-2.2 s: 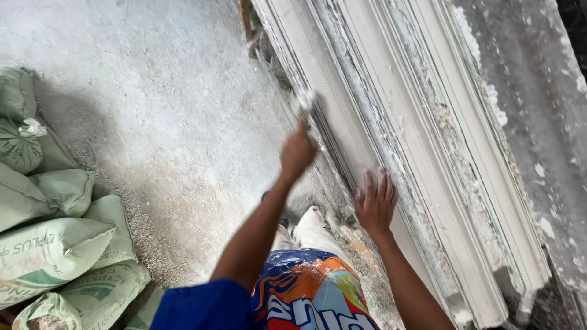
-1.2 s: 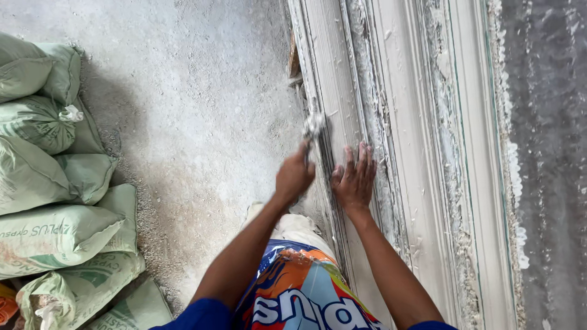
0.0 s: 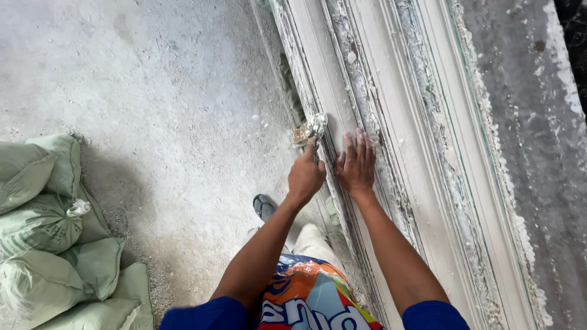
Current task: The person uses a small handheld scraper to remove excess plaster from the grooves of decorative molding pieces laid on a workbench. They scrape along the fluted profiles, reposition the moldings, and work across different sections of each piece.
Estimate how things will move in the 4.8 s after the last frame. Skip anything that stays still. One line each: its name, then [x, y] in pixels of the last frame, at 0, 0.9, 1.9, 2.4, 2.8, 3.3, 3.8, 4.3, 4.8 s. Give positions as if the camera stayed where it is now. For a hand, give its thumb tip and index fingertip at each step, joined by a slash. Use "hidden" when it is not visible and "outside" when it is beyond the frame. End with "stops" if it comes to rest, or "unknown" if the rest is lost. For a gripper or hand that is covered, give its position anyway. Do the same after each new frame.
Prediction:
small metal hand scraper: [315, 134] [306, 114] [308, 133] [291, 95] [285, 70] [298, 75] [275, 21] [275, 9] outside
left hand: [313, 154]/[308, 128] [310, 145]/[304, 121] [308, 146]/[303, 134] [295, 124]/[293, 108] [291, 91]/[289, 77] [300, 89]/[290, 73] [279, 41]/[273, 28] [275, 19]/[269, 4] outside
right hand: [342, 151]/[348, 130] [343, 159]/[351, 137] [343, 160]/[351, 137] [344, 162]/[352, 137] [345, 160]/[353, 137] [340, 151]/[345, 128] [322, 110]/[328, 87] [324, 104]/[330, 80] [296, 3]/outside

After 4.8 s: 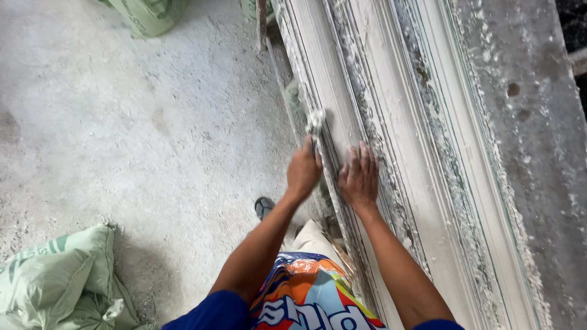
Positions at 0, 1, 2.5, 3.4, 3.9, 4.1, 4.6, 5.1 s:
small metal hand scraper: [315, 129] [287, 53] [409, 114] [385, 15] [388, 98] [387, 77] [424, 183] [452, 274]
left hand: [317, 149]/[309, 133] [284, 58]/[279, 50] [398, 111]/[401, 107] [378, 3]/outside [379, 82]/[390, 91] [386, 61]/[390, 76] [422, 168]/[422, 173] [455, 257]/[452, 258]
right hand: [345, 165]/[352, 144] [320, 111]/[325, 88] [413, 121]/[412, 100] [375, 28]/[386, 24] [386, 247]/[408, 259] [382, 251]/[404, 265] [375, 241]/[395, 258] [377, 221]/[394, 235]

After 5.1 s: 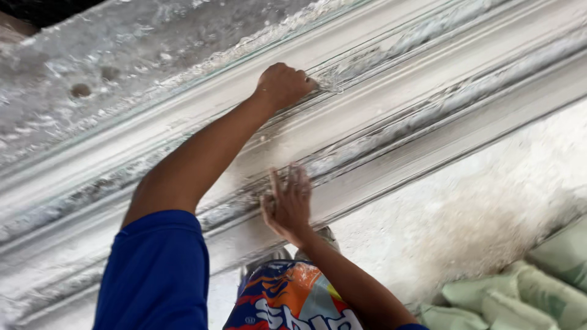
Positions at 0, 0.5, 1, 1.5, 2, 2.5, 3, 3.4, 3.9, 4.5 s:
small metal hand scraper: [318, 85] [364, 60] [476, 16] outside outside outside outside outside outside [458, 176]
left hand: [298, 85]/[302, 85] [347, 63]/[360, 61] [465, 18]/[467, 16] outside outside outside outside outside outside [479, 179]/[453, 181]
right hand: [269, 191]/[282, 165] [404, 118]/[417, 98] [422, 141]/[428, 117] outside outside outside outside outside outside [511, 52]/[499, 50]

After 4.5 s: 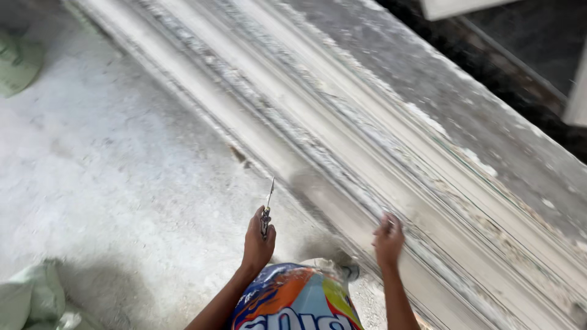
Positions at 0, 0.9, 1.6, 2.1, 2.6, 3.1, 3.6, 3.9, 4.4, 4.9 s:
small metal hand scraper: [268, 207] [207, 63] [137, 3] outside outside [155, 39] [216, 82] [210, 83] [257, 113] [284, 135]
left hand: [271, 226]/[262, 206] [214, 71]/[205, 68] [155, 22]/[142, 16] [134, 4]/[126, 1] outside [133, 43]/[147, 41] [202, 83]/[209, 90] [191, 83]/[197, 88] [242, 116]/[247, 118] [272, 136]/[281, 136]
right hand: [383, 220]/[383, 216] [224, 57]/[230, 38] [207, 47]/[214, 27] [206, 52]/[218, 29] [209, 57]/[225, 39] [198, 86]/[218, 78] [177, 125]/[193, 119] [170, 152]/[183, 157] [212, 200]/[222, 200] [243, 289]/[263, 289]

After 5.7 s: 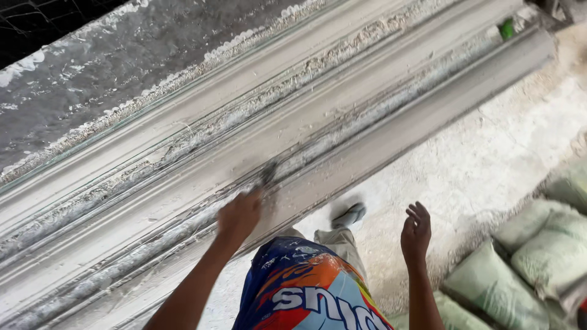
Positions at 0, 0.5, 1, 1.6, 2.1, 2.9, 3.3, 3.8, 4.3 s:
small metal hand scraper: [263, 180] [368, 117] [397, 100] [356, 109] [365, 104] [372, 95] [326, 137] [351, 122] [377, 107]
left hand: [259, 201]/[263, 188] [369, 134]/[367, 128] [396, 120]/[393, 118] [342, 128]/[349, 109] [348, 121]/[357, 103] [358, 106]/[361, 92] [304, 150]/[325, 130] [334, 135]/[346, 117] [359, 123]/[363, 108]
right hand: [412, 218]/[417, 202] [429, 120]/[431, 103] [419, 119]/[426, 92] [442, 87]/[446, 67] [449, 77]/[450, 63] stops

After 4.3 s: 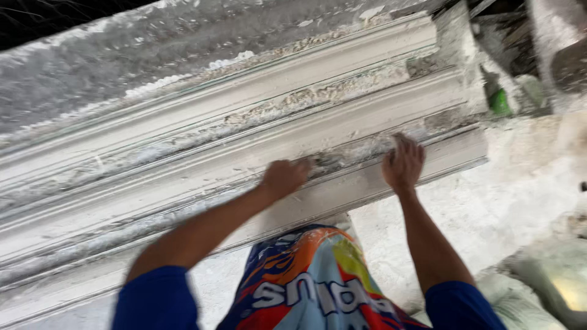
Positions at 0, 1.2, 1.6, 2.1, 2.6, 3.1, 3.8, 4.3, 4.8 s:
small metal hand scraper: [312, 164] [327, 158] [354, 152] [358, 144] [364, 146] [405, 137] [315, 169] [292, 166] [255, 177]
left hand: [290, 176]/[297, 162] [318, 173]/[324, 168] [347, 165]/[351, 159] [353, 155]/[357, 150] [360, 157]/[364, 151] [414, 146]/[410, 143] [324, 184]/[309, 174] [291, 188]/[273, 179] [250, 186]/[244, 181]
right hand: [389, 149]/[394, 134] [389, 155]/[392, 140] [383, 157]/[391, 138] [450, 118]/[465, 98] [445, 117]/[455, 95] [448, 119]/[453, 102] [428, 110]/[435, 110] [309, 175]/[294, 162] [267, 184]/[256, 171]

